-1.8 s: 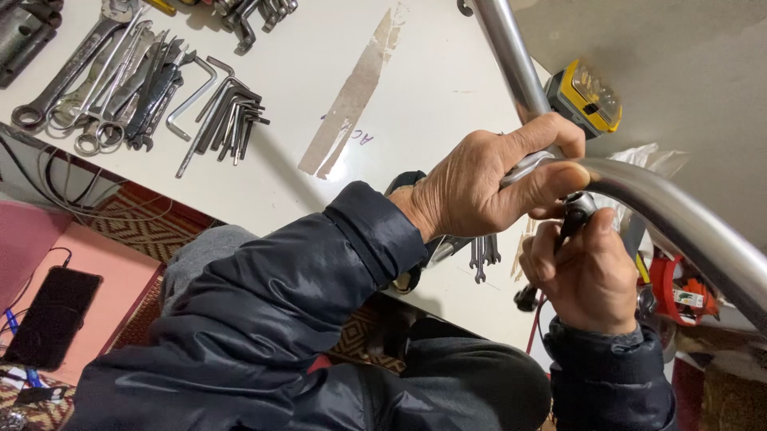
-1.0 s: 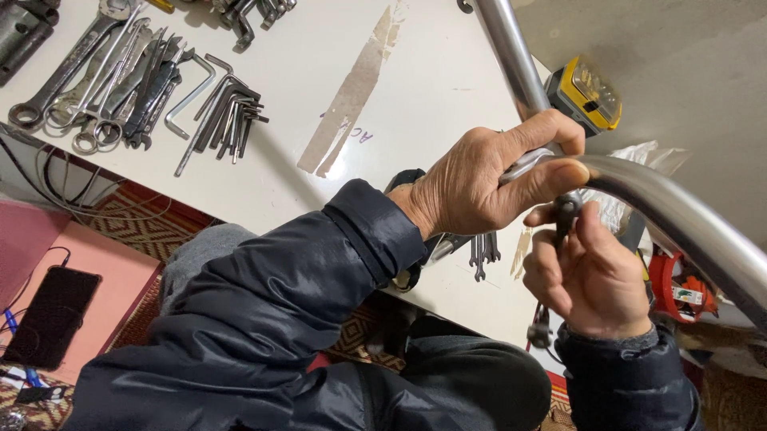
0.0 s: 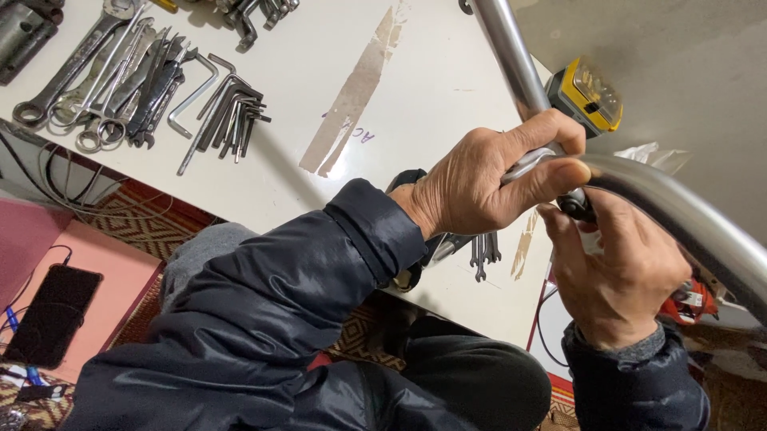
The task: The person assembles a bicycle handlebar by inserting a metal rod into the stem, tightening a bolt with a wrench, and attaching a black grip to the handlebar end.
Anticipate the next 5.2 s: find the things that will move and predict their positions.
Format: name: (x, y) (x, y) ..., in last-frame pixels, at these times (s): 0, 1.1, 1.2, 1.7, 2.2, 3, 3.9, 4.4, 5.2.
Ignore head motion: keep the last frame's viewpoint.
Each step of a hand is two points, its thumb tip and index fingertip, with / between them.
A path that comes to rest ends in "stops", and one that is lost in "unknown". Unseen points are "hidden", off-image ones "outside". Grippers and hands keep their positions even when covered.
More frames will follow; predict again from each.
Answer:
chrome bicycle handlebar with stem: (539, 160) (539, 160) (540, 159) (543, 151) (541, 150) (552, 150) (557, 161) (543, 141) (531, 134)
double-ended socket wrench: (578, 208) (589, 220) (588, 219) (580, 256) (602, 234) (623, 259) (658, 340) (611, 349) (513, 223)
long thin metal bolt rod: hidden (570, 193) (571, 193) (569, 188) (567, 188) (567, 194) (589, 254) (526, 257) (494, 191)
left hand: (575, 171)/(576, 158) (574, 169)/(579, 153) (578, 167)/(579, 157) (588, 160)/(583, 169) (588, 160)/(580, 170) (592, 155)/(585, 165) (600, 176)/(591, 183) (582, 139)/(572, 155) (573, 131)/(561, 146)
right hand: (554, 198)/(581, 192) (558, 211)/(576, 192) (560, 213)/(574, 190) (583, 221)/(576, 204) (581, 185)/(570, 187) (584, 223)/(582, 209) (623, 322)/(616, 319) (584, 323)/(580, 318) (502, 211)/(496, 215)

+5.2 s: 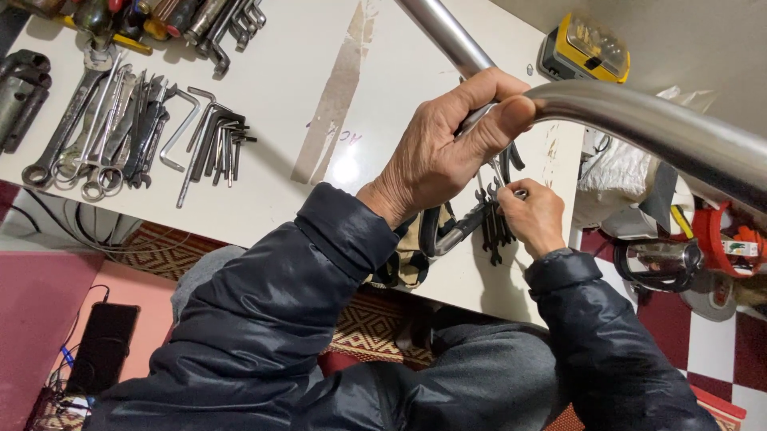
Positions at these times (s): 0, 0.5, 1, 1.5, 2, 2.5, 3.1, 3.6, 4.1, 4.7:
chrome bicycle handlebar with stem: (485, 116) (480, 114) (480, 110) (463, 70) (437, 76) (425, 50) (401, 42) (355, 33) (368, 55) (324, 114)
double-ended socket wrench: (518, 201) (496, 210) (490, 223) (494, 234) (481, 242) (492, 268) (491, 297) (491, 261) (484, 242) (509, 258)
long thin metal bolt rod: (495, 170) (477, 180) (476, 176) (482, 133) stops
black and tan striped rag: (413, 245) (413, 245) (413, 245) (413, 245) (413, 245) (413, 245) (413, 245) (413, 245) (431, 208) (566, 189)
left hand: (520, 108)/(525, 122) (514, 105)/(527, 110) (509, 105)/(528, 112) (485, 66)/(510, 76) (442, 28)/(468, 50) outside/(444, 33) outside/(404, 4) outside outside/(377, 38) (344, 71)/(342, 107)
right hand: (504, 190)/(499, 195) (486, 186)/(485, 191) (475, 205)/(485, 191) (466, 216)/(471, 198) (446, 248)/(454, 203) (454, 283)/(454, 262) (422, 303)/(433, 273) (422, 254)/(437, 204) (432, 224)/(434, 211) (567, 185)/(562, 144)

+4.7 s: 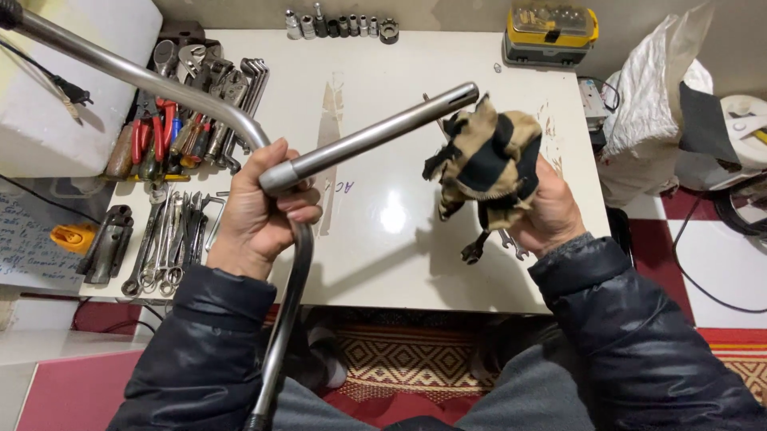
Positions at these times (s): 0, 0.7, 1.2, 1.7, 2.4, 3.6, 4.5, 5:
chrome bicycle handlebar with stem: (278, 177) (306, 210) (308, 213) (263, 217) (292, 216) (301, 183) (317, 176) (307, 173)
double-ended socket wrench: (479, 243) (482, 240) (484, 238) (469, 256) hidden (475, 239) stops
long thin metal bolt rod: (441, 125) (441, 125) (441, 125) (441, 125) (441, 125) (441, 125) (452, 146) (447, 143)
black and tan striped rag: (489, 162) (490, 177) (491, 179) (462, 226) (447, 228) stops
left hand: (281, 142)/(291, 167) (317, 177)/(324, 190) (324, 184)/(318, 196) (275, 189)/(276, 203) (299, 190)/(299, 208) (304, 148)/(300, 175) (306, 131)/(317, 162) (276, 129)/(328, 159)
right hand: (496, 158)/(481, 126) (507, 144)/(489, 143) (509, 146)/(488, 143) (449, 216)/(463, 212) (437, 230)/(442, 210) (489, 217)/(495, 208) (483, 203)/(497, 198) (482, 193)/(490, 195)

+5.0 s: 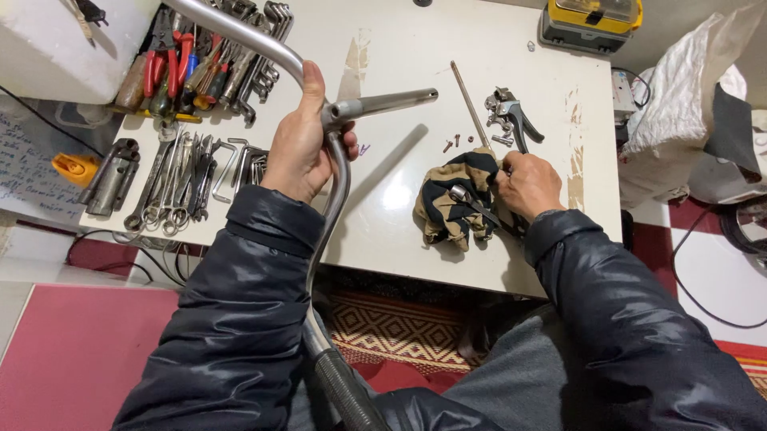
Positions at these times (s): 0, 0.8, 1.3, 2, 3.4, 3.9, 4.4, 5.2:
chrome bicycle handlebar with stem: (333, 116) (340, 120) (341, 114) (343, 106) (368, 122) (368, 117) (373, 119) (398, 120)
long thin metal bolt rod: (472, 114) (468, 117) (463, 116) (493, 112) hidden hidden (509, 117) (438, 110)
black and tan striped rag: (457, 198) (460, 198) (454, 194) (455, 189) (438, 208) stops
left hand: (308, 61)/(356, 106) (321, 67)/(352, 100) (320, 61)/(348, 97) (321, 60)/(349, 77) (363, 72)/(379, 97) (364, 67)/(379, 96) (374, 65)/(375, 102) (396, 63)/(402, 104)
right hand: (499, 171)/(507, 174) (512, 160)/(525, 152) (511, 149)/(517, 139) (535, 104)/(543, 100) unknown

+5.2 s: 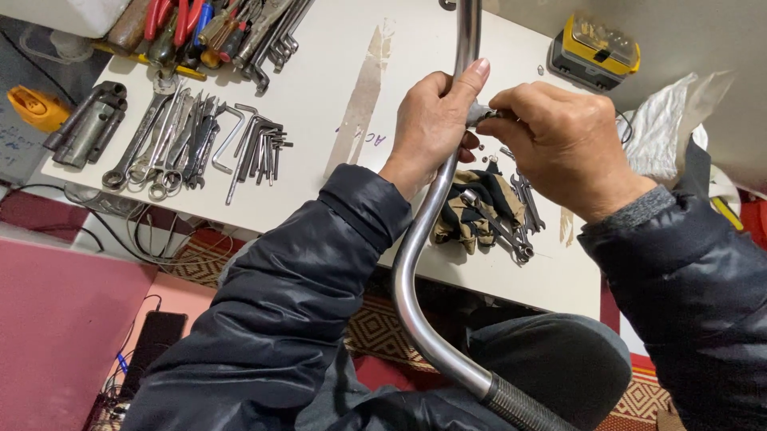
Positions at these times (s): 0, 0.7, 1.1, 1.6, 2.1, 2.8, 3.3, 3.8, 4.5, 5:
long thin metal bolt rod: (495, 115) (505, 113) (513, 122) (522, 120) hidden hidden hidden hidden (499, 125) (499, 127)
left hand: (486, 60)/(469, 102) (488, 69)/(479, 106) (485, 75)/(480, 113) (478, 76)/(477, 116) (486, 76)/(483, 113) (488, 77)/(484, 115) stops
right hand: (484, 119)/(503, 112) (488, 118)/(529, 127) (499, 118)/(537, 131) (511, 118)/(542, 140) (506, 114)/(535, 135) (507, 119)/(536, 138) (507, 116)/(539, 137) (502, 122)/(537, 140) (506, 126)/(521, 134) (501, 124)/(539, 142)

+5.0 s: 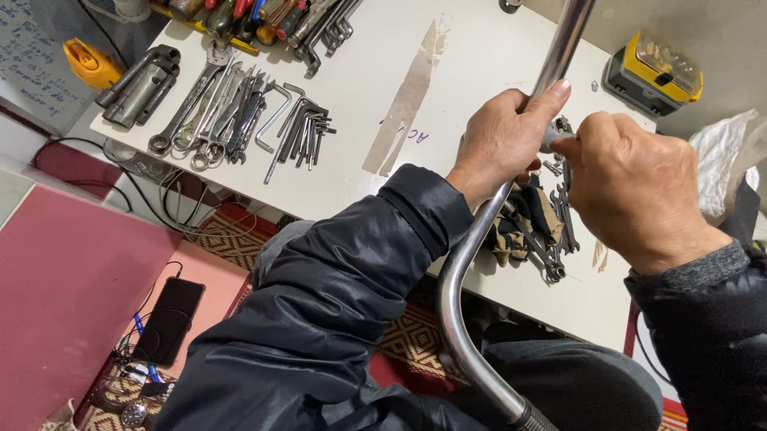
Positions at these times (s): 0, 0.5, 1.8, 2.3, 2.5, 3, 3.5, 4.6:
long thin metal bolt rod: (559, 138) (558, 141) (564, 144) (571, 146) (574, 146) (574, 144) hidden hidden
right hand: (560, 134)/(600, 159) (583, 148)/(586, 150) (573, 145)/(579, 144) (555, 133)/(605, 165) (559, 151)/(586, 127) (555, 142)/(594, 151) (558, 133)/(595, 163) (562, 147)/(601, 165)

